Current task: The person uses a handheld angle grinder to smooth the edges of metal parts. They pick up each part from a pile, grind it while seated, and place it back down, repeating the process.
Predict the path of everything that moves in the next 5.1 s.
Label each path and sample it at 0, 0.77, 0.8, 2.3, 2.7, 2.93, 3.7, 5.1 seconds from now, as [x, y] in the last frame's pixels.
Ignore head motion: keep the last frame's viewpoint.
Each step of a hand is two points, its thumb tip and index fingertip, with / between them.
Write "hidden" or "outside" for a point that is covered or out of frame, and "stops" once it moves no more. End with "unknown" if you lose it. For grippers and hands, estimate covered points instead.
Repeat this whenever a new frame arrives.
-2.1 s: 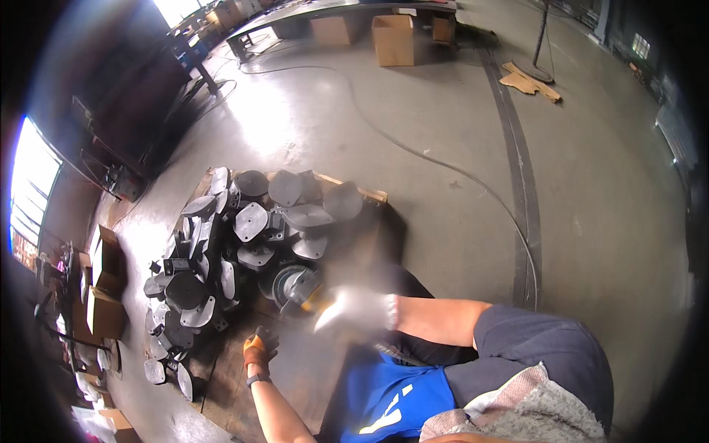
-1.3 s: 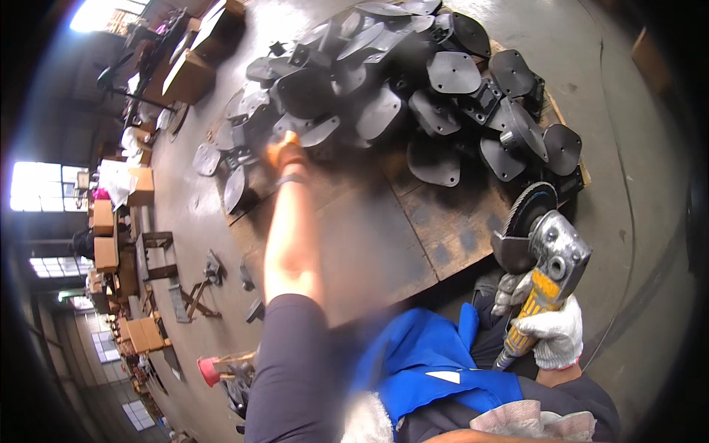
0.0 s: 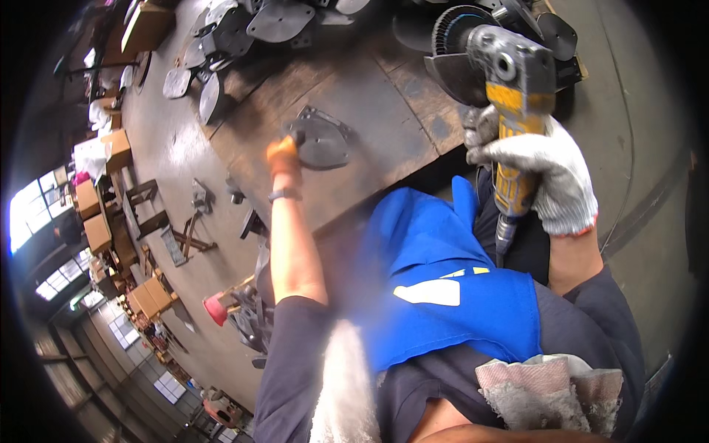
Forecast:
yellow angle grinder: [516, 105] [440, 156] [433, 157] [370, 172] [360, 169] [365, 169] [368, 181] [372, 191]
gray metal bracket with oval plate: [320, 141] [328, 166] [329, 166] [332, 173] stops
left hand: [292, 124]/[291, 130] [300, 178]/[298, 180] [300, 175]/[297, 176] [295, 159]/[293, 169] stops
right hand: [511, 150]/[495, 127] [428, 166]/[433, 163] [421, 167]/[425, 163] [372, 197]/[383, 187] [364, 193]/[373, 184] [368, 190]/[378, 183] [374, 207]/[381, 190] [380, 215]/[387, 198]

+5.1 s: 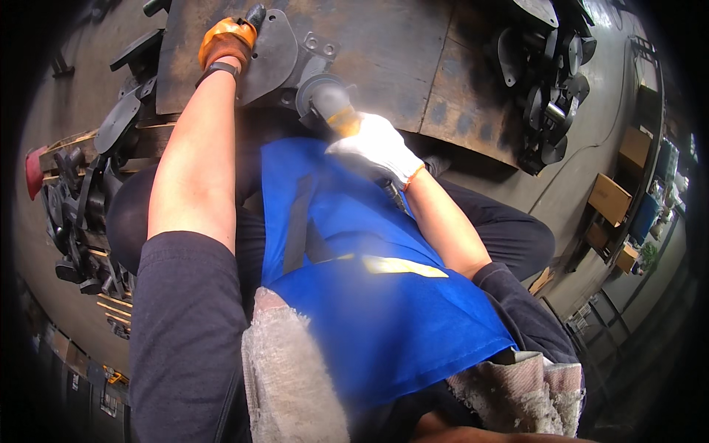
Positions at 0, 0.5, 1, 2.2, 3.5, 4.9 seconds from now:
yellow angle grinder: [339, 116] [352, 112] [343, 107] [350, 91] [367, 107] [355, 114]
right hand: [332, 151]/[346, 137] [337, 144]/[342, 126] [332, 144]/[339, 129] [335, 122]/[349, 113] [350, 136]/[361, 131] [339, 145]/[349, 144]

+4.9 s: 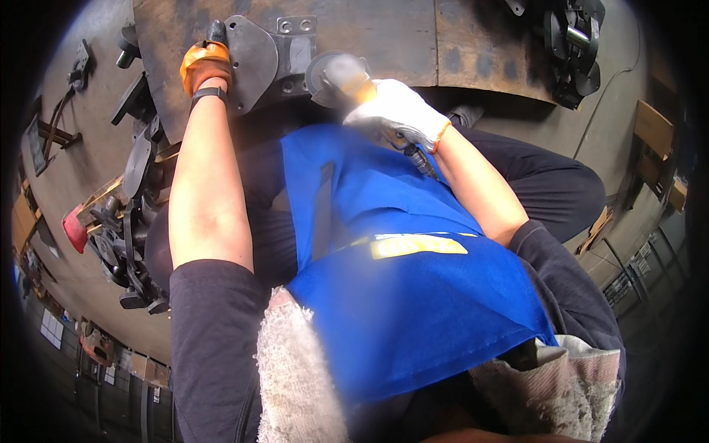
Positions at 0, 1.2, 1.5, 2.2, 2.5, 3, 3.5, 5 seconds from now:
yellow angle grinder: [357, 86] [347, 84] [350, 80] [349, 81] [346, 71] [354, 69] [351, 67] [338, 86]
right hand: [348, 123]/[361, 117] [340, 120]/[352, 106] [343, 115]/[352, 99] [342, 116]/[349, 108] [340, 109]/[350, 98] [346, 100]/[361, 85] [344, 100]/[360, 84] [337, 120]/[355, 103]

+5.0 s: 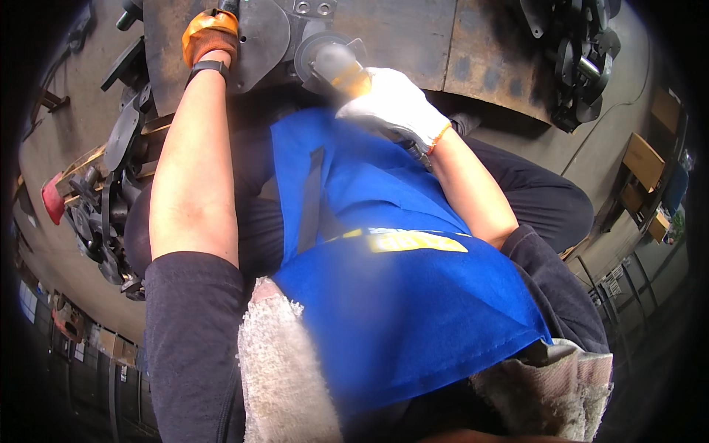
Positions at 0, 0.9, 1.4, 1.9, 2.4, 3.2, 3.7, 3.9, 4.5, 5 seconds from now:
yellow angle grinder: [348, 78] [360, 86] [372, 75] [354, 67] [357, 76] [360, 64] [378, 68] [366, 62] [564, 132] [594, 135]
left hand: [232, 4]/[216, 13] outside/[214, 15] outside/[213, 19] outside/[214, 21] [229, 1]/[215, 19] outside/[215, 21] outside/[216, 18] outside/[215, 20] [223, 10]/[214, 30] [183, 4]/[178, 33]
right hand: [343, 113]/[361, 97] [357, 116]/[371, 108] [361, 108]/[372, 100] [348, 108]/[357, 99] [350, 106]/[356, 98] [351, 98]/[362, 88] [370, 99]/[375, 94] [360, 95]/[368, 89] [549, 135]/[527, 114] [593, 142]/[572, 116]

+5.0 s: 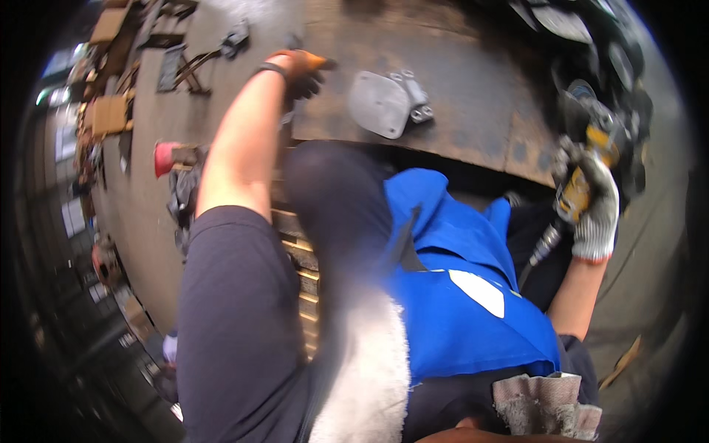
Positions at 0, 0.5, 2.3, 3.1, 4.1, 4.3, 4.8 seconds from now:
yellow angle grinder: [592, 155] [586, 142] [514, 123] [501, 139] [534, 139] [534, 134] [539, 129]
gray metal bracket with oval plate: [387, 103] [389, 98] [279, 272] hidden hidden hidden hidden
gray metal bracket with oval plate: hidden hidden outside outside outside outside [405, 63]
left hand: [328, 66]/[320, 86] [377, 96]/[368, 105] [242, 252]/[241, 261] outside outside outside [399, 58]/[412, 60]
right hand: [590, 160]/[572, 147] [587, 144]/[577, 137] [494, 129]/[502, 133] [485, 147]/[495, 151] [520, 143]/[528, 154] [518, 136]/[526, 148] [523, 128]/[525, 136]

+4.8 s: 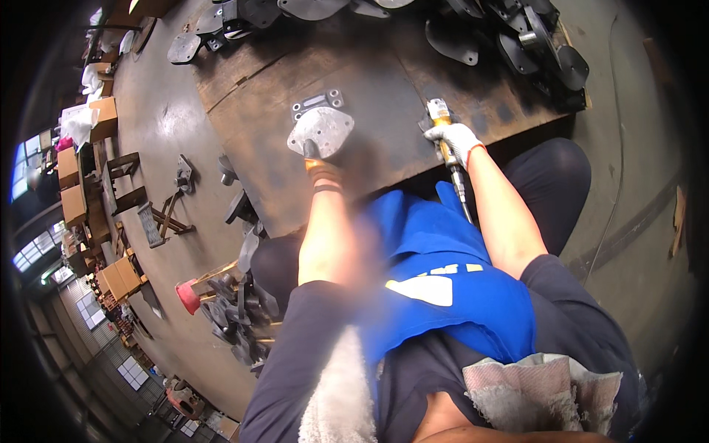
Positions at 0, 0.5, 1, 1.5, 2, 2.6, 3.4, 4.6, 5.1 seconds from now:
yellow angle grinder: [441, 122] [446, 132] [436, 134] [387, 152] [374, 159] [385, 158] [381, 166] [387, 178] [386, 170]
gray metal bracket with oval plate: [320, 127] [334, 152] [342, 160] [348, 161] stops
left hand: [306, 140]/[318, 131] [291, 156]/[303, 170] [298, 159]/[299, 165] stops
right hand: [427, 133]/[433, 137] [430, 141]/[436, 141] [425, 145]/[429, 147] [381, 175]/[391, 176] [371, 184]/[380, 185] [382, 182]/[391, 181] [380, 193]/[388, 185] [388, 203]/[396, 191] [387, 196]/[396, 185]

